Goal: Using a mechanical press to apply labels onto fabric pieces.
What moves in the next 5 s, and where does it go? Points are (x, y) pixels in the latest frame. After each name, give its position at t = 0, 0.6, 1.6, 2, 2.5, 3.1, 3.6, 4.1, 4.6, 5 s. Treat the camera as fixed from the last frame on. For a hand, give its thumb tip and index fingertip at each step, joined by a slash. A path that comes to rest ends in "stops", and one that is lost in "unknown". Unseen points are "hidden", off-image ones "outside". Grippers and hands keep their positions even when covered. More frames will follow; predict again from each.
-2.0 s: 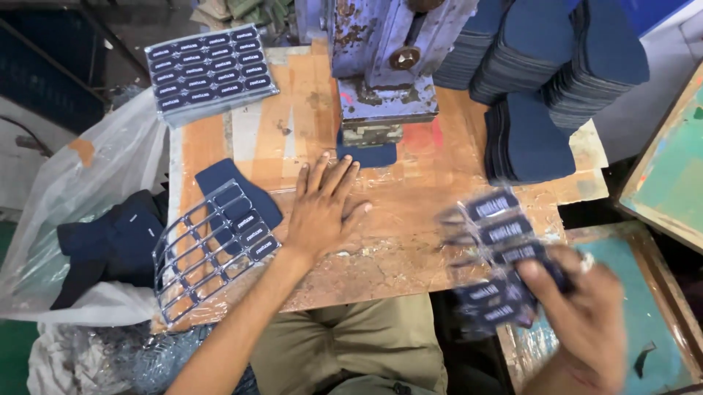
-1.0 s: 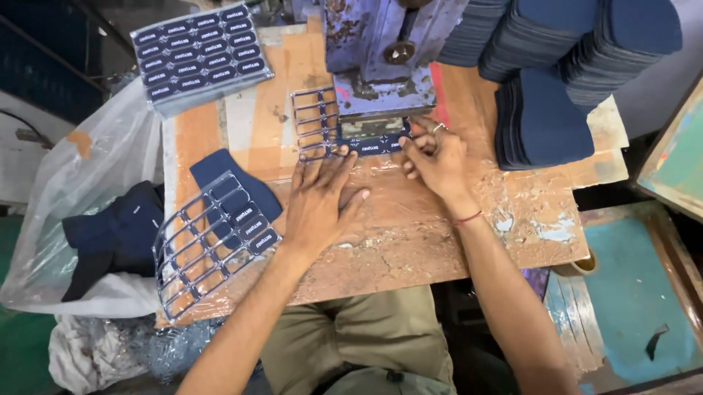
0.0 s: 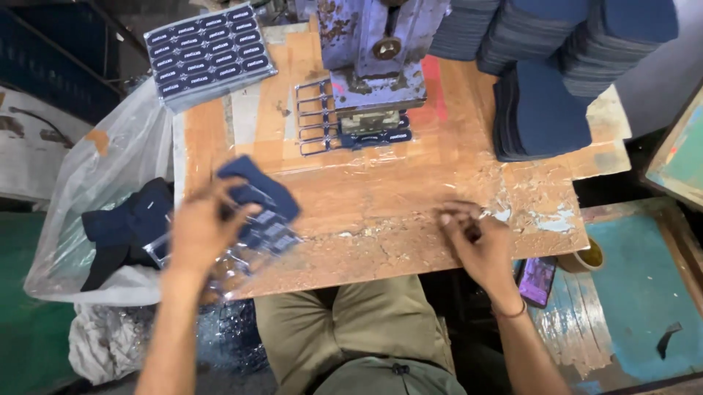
clear sheet of navy labels, partly used: (343, 118) (343, 118) (343, 118) (342, 144) (220, 202) (212, 199) (208, 205) stops
clear sheet of navy labels, nearly empty: (228, 244) (292, 329) (474, 215) (491, 214) (491, 214) (491, 214) (491, 214) (491, 214) (450, 228) (312, 140)
navy fabric piece: (259, 193) (342, 207) (101, 254) stops
navy fabric piece: (370, 137) (370, 137) (370, 137) (357, 141) (223, 192) (207, 189) stops
navy fabric piece: (551, 111) (551, 111) (551, 111) (551, 111) (543, 113) (375, 200) (369, 129) stops
left hand: (262, 208)/(246, 180) (295, 360)/(294, 358) (319, 172)/(295, 127) (333, 195)/(323, 190) (237, 241)/(217, 242) (221, 238)/(201, 228) (365, 186)/(353, 144) (368, 183)/(353, 140) (367, 193)/(354, 147) (364, 189)/(349, 148)
right hand: (442, 214)/(443, 201) (363, 204)/(357, 184) (530, 199)/(544, 183) (558, 164)/(586, 122) (550, 165)/(556, 136) (403, 269)/(409, 231) (383, 178)/(391, 139) (407, 206)/(418, 168) (467, 242)/(460, 219) (388, 138)/(389, 123)

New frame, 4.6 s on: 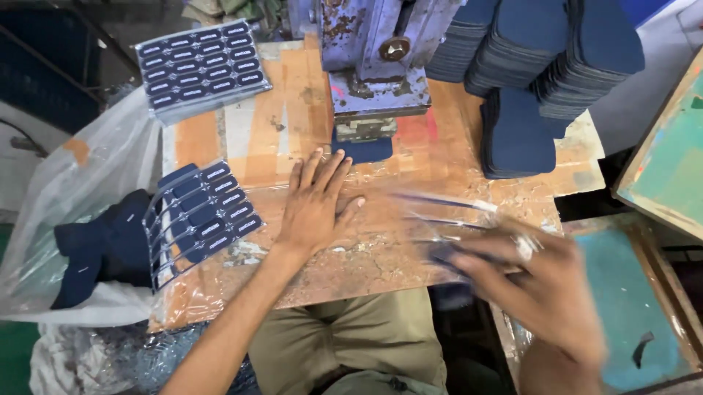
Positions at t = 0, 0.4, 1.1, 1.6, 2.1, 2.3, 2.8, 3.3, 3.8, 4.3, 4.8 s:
clear sheet of navy labels, partly used: (200, 219) (200, 219) (200, 219) (200, 219) (200, 219) (200, 219) (169, 225) (333, 229) (416, 333) (446, 219) (489, 215)
clear sheet of navy labels, nearly empty: (445, 236) (306, 151) (323, 133) (324, 130) (324, 129) (325, 128) (332, 122) (332, 122) (332, 122) (332, 122) (323, 157)
navy fabric piece: (196, 204) (196, 204) (196, 204) (196, 204) (196, 204) (196, 204) (169, 222) (334, 200) (336, 206) (148, 207) hidden
left hand: (360, 204)/(348, 159) (357, 200)/(342, 160) (362, 201)/(339, 157) (360, 196)/(342, 156) (361, 197)/(343, 156) (362, 198)/(343, 156) (179, 221)/(125, 175) (333, 208)/(307, 157) (372, 216)/(359, 203) (277, 197)/(250, 150) (318, 191)/(312, 187)
right hand: (460, 250)/(453, 228) (380, 151)/(380, 137) (377, 153)/(379, 144) (375, 153)/(378, 144) (377, 155)/(380, 145) (378, 157)/(380, 146) (430, 237)/(427, 224) (374, 203)/(368, 195) (455, 294)/(446, 288) (494, 222)/(500, 207) (533, 177)/(557, 140)

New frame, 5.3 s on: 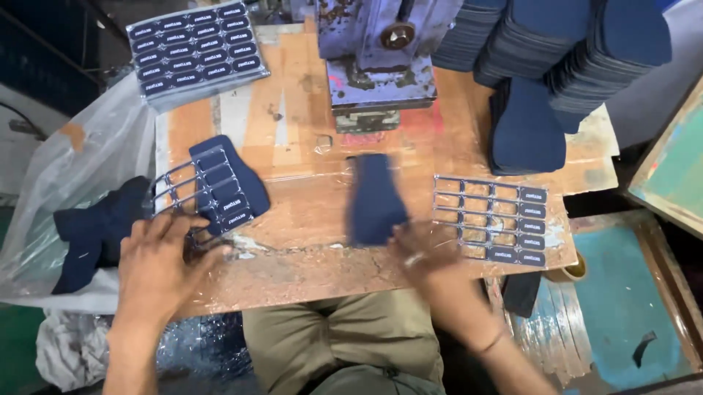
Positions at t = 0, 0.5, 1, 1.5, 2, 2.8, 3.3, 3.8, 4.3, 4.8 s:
clear sheet of navy labels, partly used: (490, 221) (490, 221) (532, 238) (323, 199) (334, 110) (334, 113) (327, 105) stops
clear sheet of navy labels, nearly empty: (198, 200) (193, 205) (193, 205) (193, 205) (193, 205) (193, 205) (194, 204) (289, 269) (364, 350) (456, 209)
navy fabric piece: (231, 179) (226, 181) (226, 181) (226, 181) (226, 181) (226, 181) (242, 185) (322, 225) (330, 206) (328, 204)
navy fabric piece: (375, 202) (362, 136) stops
left hand: (231, 249)/(203, 223) (361, 190)/(347, 148) (361, 194)/(345, 149) (359, 194)/(343, 152) (361, 193)/(346, 153) (361, 196)/(343, 155) (265, 155)/(250, 116) (319, 225)/(320, 214) (368, 284)/(370, 272) (369, 251)/(376, 216)
right hand: (422, 260)/(426, 228) (372, 186)/(381, 147) (563, 252)/(583, 245) (385, 210)/(374, 197) (403, 122)/(402, 112) (401, 124)/(404, 130) (427, 169)/(428, 154) (347, 222)/(336, 202) (380, 290)/(377, 235) (512, 198)/(506, 186)

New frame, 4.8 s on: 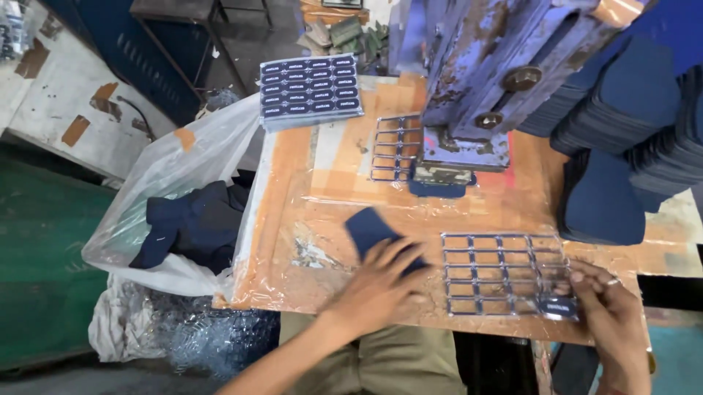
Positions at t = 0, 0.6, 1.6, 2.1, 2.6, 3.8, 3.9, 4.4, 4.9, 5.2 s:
clear sheet of navy labels, partly used: (413, 151) (395, 147) (285, 231) (276, 229) stops
clear sheet of navy labels, nearly empty: (507, 274) (529, 288) (553, 301) (553, 301) (576, 324) (389, 158) (382, 175) (380, 175) (381, 170) (381, 170)
navy fabric piece: (437, 185) (437, 185) (309, 240) (294, 228) stops
navy fabric piece: (604, 202) (604, 202) (433, 240) (433, 184) (428, 186) (428, 186) (428, 186) (428, 186) (434, 189) (435, 189)
left hand: (414, 295)/(428, 263) (387, 197)/(383, 172) (297, 279)/(282, 269) (414, 232)/(412, 192) (415, 236)/(411, 194) (416, 216)/(396, 180) (422, 231)/(407, 196) (422, 237)/(408, 187) stops
right hand: (570, 276)/(565, 262) (592, 287)/(607, 275) (423, 322)/(441, 279) (430, 231)/(442, 200) (646, 357)/(663, 357) (444, 181)/(450, 188) (443, 180)/(451, 188) (442, 186)/(456, 182) (432, 224)/(446, 193) (432, 223)/(447, 194)

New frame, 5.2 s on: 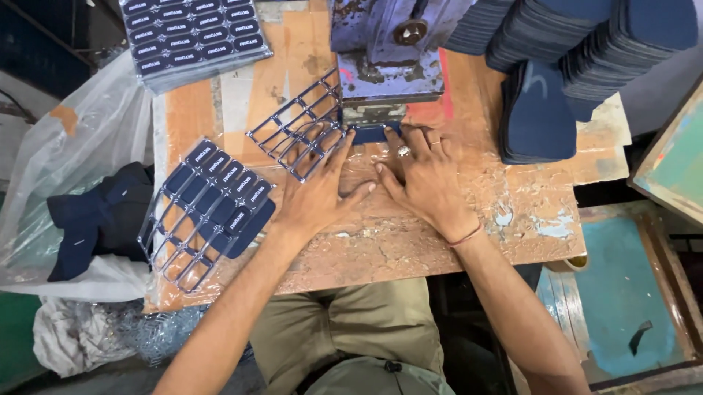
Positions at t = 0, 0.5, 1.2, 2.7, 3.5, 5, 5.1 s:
clear sheet of navy labels, partly used: (205, 213) (205, 213) (335, 234) (497, 197) (518, 218) (338, 165) (335, 162)
clear sheet of navy labels, nearly empty: (302, 125) (302, 125) (302, 125) (293, 110) (207, 184) (207, 204) (207, 204)
navy fabric piece: (223, 208) (223, 208) (355, 216) hidden hidden hidden hidden
navy fabric piece: (371, 132) (380, 130) (380, 130) (380, 130) (245, 176) (231, 178) (231, 178)
navy fabric piece with chalk mark: (542, 115) (542, 115) (542, 115) (542, 115) (394, 175) (379, 123) (379, 123)
left hand: (373, 187)/(348, 131) (353, 185)/(342, 147) (352, 210)/(343, 191) (311, 142)/(321, 123) (266, 218)/(244, 180) (373, 202)/(350, 143) (375, 202)/(350, 143)
right hand: (380, 168)/(390, 133) (397, 183)/(402, 146) (379, 208)/(378, 191) (538, 187)/(574, 155) (384, 262)/(402, 206) (394, 162)/(394, 145) (391, 155)/(391, 132)

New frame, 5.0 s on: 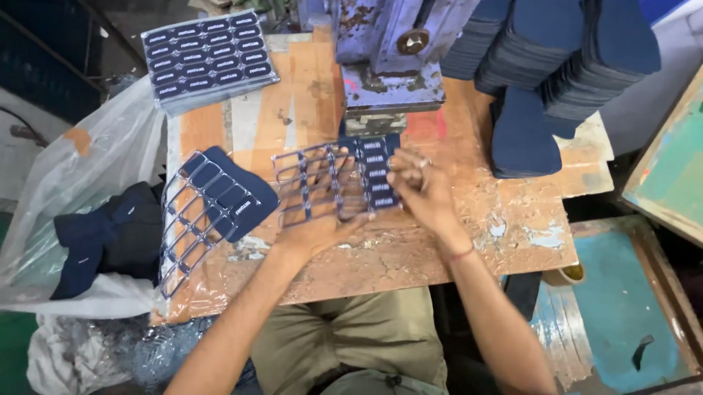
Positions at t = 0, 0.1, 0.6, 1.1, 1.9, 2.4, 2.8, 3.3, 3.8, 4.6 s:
clear sheet of navy labels, partly used: (335, 183) (333, 180) (335, 175) (339, 175) (336, 165) (336, 165) (336, 165) (336, 165) (346, 178) (189, 246)
clear sheet of navy labels, nearly empty: (207, 217) (207, 217) (207, 217) (207, 217) (273, 273) hidden hidden hidden hidden hidden
navy fabric piece: (231, 193) (231, 193) (231, 193) (231, 193) (307, 233) (311, 231) (298, 192) hidden hidden hidden
navy fabric piece with chalk mark: (370, 145) (370, 145) (370, 145) (370, 145) (370, 145) (370, 145) (370, 145) (370, 145) (381, 141) (199, 171)
navy fabric piece: (525, 134) (525, 134) (525, 134) (525, 134) (525, 134) (525, 134) (525, 134) (525, 134) (527, 132) (372, 173)
left hand: (368, 218)/(347, 161) (371, 218)/(347, 162) (359, 197)/(350, 164) (363, 201)/(352, 166) (296, 222)/(289, 213) (236, 389)/(236, 357) (360, 229)/(365, 195) (255, 172)/(232, 132) (366, 150)/(354, 123) (297, 199)/(261, 151)
right hand: (389, 180)/(389, 164) (386, 173)/(386, 152) (388, 176)/(389, 154) (388, 176)/(389, 154) (330, 223)/(321, 209) (339, 227)/(328, 212) (457, 199)/(456, 193) (451, 219)/(452, 213) (532, 182)/(545, 147) (382, 246)/(397, 198)

